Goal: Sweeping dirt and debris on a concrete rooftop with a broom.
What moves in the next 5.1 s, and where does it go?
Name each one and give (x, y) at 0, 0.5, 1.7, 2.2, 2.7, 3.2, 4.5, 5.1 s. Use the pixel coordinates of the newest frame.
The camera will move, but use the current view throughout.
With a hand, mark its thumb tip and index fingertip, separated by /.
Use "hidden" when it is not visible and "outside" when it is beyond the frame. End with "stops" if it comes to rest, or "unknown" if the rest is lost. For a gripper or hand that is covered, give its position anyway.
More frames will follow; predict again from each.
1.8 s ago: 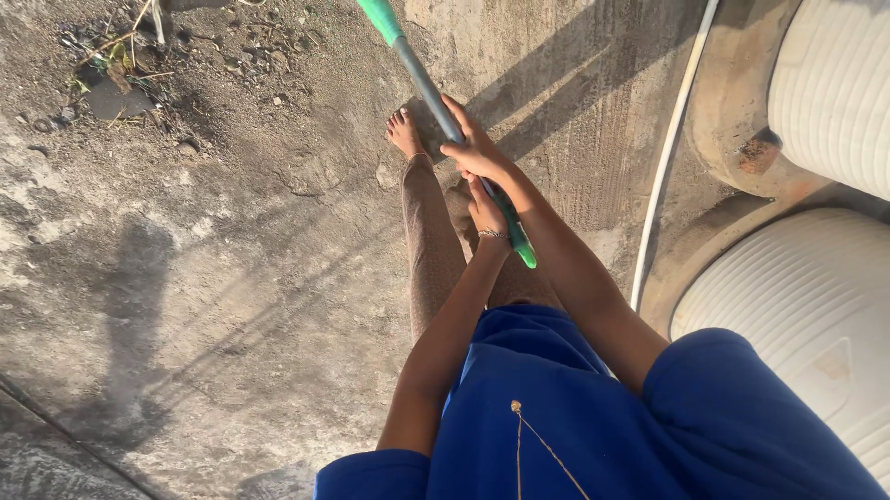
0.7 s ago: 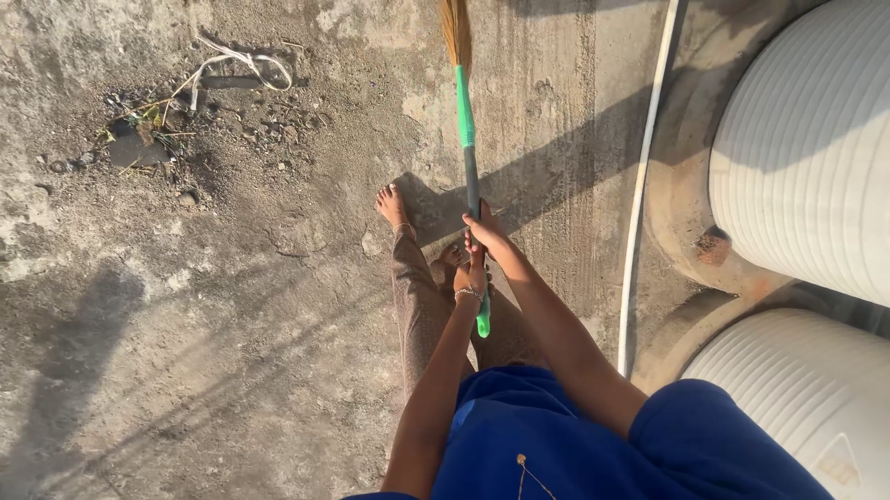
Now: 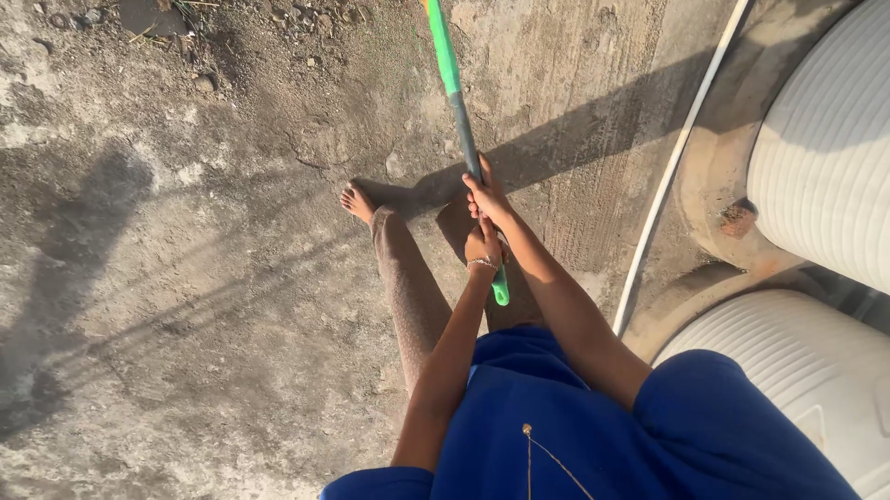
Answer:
grass broom with green and grey handle: (453, 92) (378, 122) (406, 29) (322, 15) outside outside outside outside
left hand: (480, 210)/(497, 234) (406, 211)/(424, 232) (419, 159)/(440, 191) (418, 99)/(433, 112) (464, 46)/(488, 71) (477, 47)/(501, 80) outside (484, 28)/(522, 53)
right hand: (463, 176)/(475, 151) (391, 190)/(407, 163) (405, 114)/(414, 108) (380, 83)/(377, 54) (442, 28)/(447, 1) (447, 10)/outside outside outside

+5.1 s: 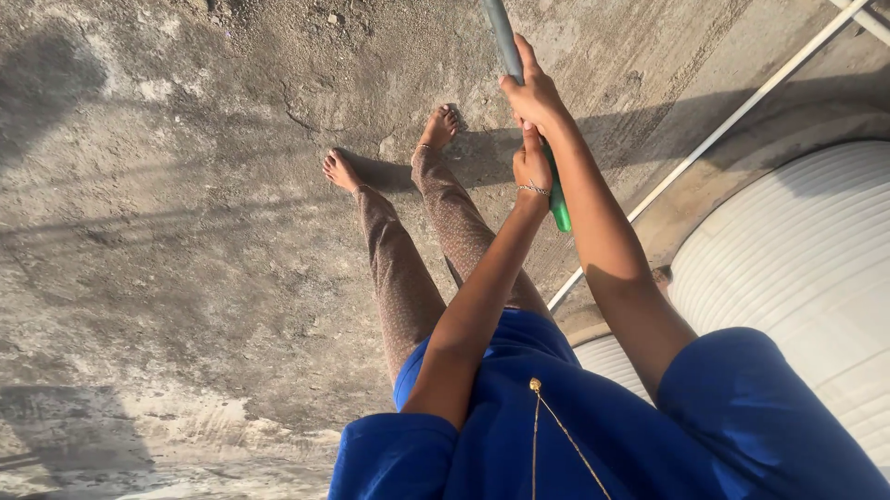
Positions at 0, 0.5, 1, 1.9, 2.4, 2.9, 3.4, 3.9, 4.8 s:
grass broom with green and grey handle: (501, 28) (443, 45) (388, 56) (446, 137) (366, 157) (420, 196) (349, 196) (381, 232) (336, 156)
left hand: (524, 124)/(547, 150) (489, 174)/(507, 191) (430, 175)/(449, 191) (432, 259)/(440, 281) (367, 258)/(381, 278) (385, 277)/(388, 303) (339, 286)/(350, 304) (351, 300)/(355, 321) (317, 239)/(332, 258)
right hand: (502, 82)/(515, 36) (461, 134)/(473, 95) (407, 142)/(422, 105) (424, 216)/(447, 190) (359, 224)/(381, 199) (390, 243)/(414, 228) (335, 244)/(361, 219) (359, 261)/(379, 248) (326, 211)/(350, 188)

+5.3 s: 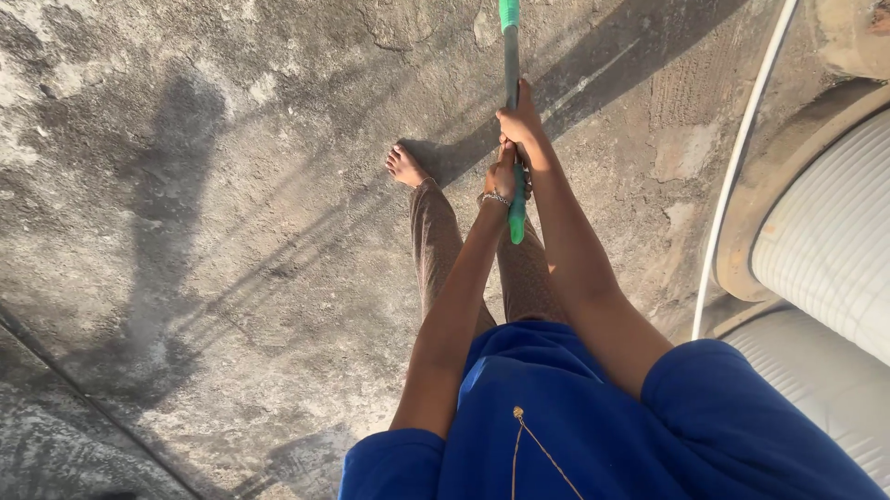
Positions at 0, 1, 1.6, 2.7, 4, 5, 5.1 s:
grass broom with green and grey handle: (510, 28) (403, 63) outside outside outside outside outside
left hand: (506, 142)/(521, 170) (441, 173)/(468, 196) (538, 121)/(569, 137) outside outside outside outside
right hand: (499, 110)/(524, 76) (428, 144)/(438, 104) (506, 93)/(509, 40) outside outside outside outside

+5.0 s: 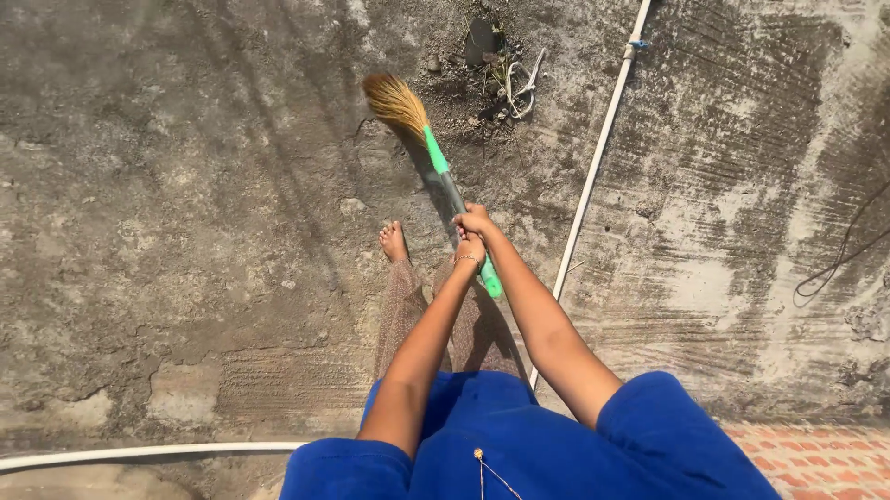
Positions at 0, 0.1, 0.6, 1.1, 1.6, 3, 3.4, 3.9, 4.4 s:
grass broom with green and grey handle: (442, 169) (445, 171) (389, 176) (473, 215) (458, 241) (474, 192) (480, 199) (411, 180) (478, 168)
left hand: (472, 229)/(470, 241) (478, 234)/(476, 244) (447, 239)/(463, 248) (509, 260)/(504, 272) (514, 288)/(520, 295) (501, 252)/(504, 266) (499, 269)/(502, 266) (452, 248)/(461, 261) (496, 246)/(494, 261)
right hand: (453, 220)/(455, 214) (459, 226)/(460, 205) (425, 233)/(425, 203) (491, 259)/(490, 250) (499, 283)/(490, 267) (486, 243)/(483, 234) (487, 255)/(484, 243) (441, 235)/(442, 209) (481, 227)/(484, 207)

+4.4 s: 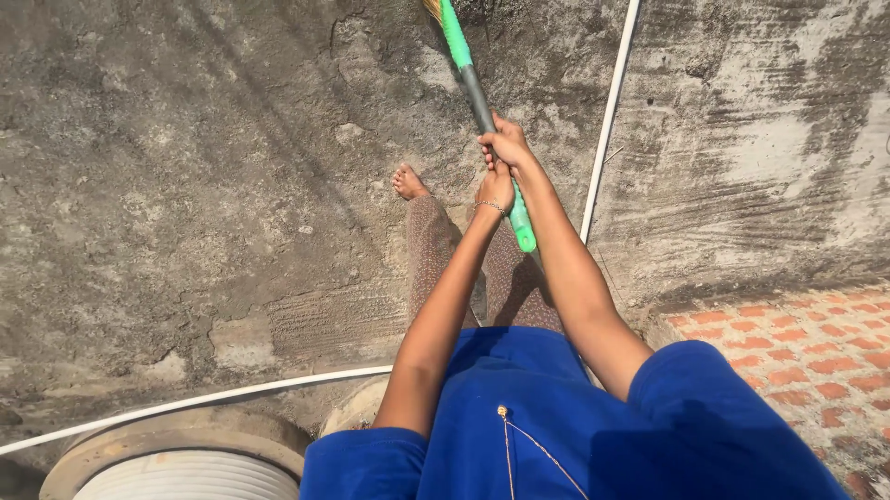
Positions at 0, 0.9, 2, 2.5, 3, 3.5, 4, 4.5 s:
grass broom with green and grey handle: (464, 64) (368, 28) outside outside outside outside outside outside
left hand: (501, 158)/(503, 175) (412, 118)/(410, 132) (324, 90)/(330, 108) outside/(265, 30) outside/(222, 13) outside outside outside
right hand: (480, 139)/(480, 113) (387, 95)/(397, 75) (320, 59)/(330, 57) outside outside outside outside outside

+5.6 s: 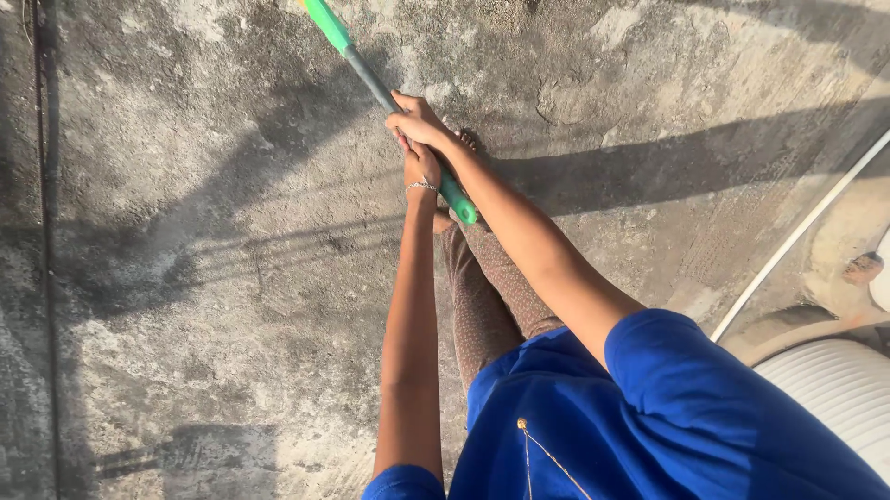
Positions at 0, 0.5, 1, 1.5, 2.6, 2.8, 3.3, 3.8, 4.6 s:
grass broom with green and grey handle: (346, 49) (467, 24) outside (460, 13) outside (566, 37) (554, 72) (623, 69) outside
left hand: (414, 136)/(412, 136) (469, 143)/(453, 124) (390, 100)/(390, 104) (438, 145)/(438, 151) (450, 138)/(452, 149) (498, 140)/(497, 134) (515, 159)/(520, 183) (597, 186)/(607, 213) (688, 36)/(691, 63)
right hand: (388, 122)/(387, 86) (457, 117)/(459, 109) (365, 80)/(363, 53) (435, 100)/(440, 99) (447, 97)/(472, 77) (503, 112)/(530, 103) (517, 139)/(532, 128) (587, 160)/(608, 132) outside

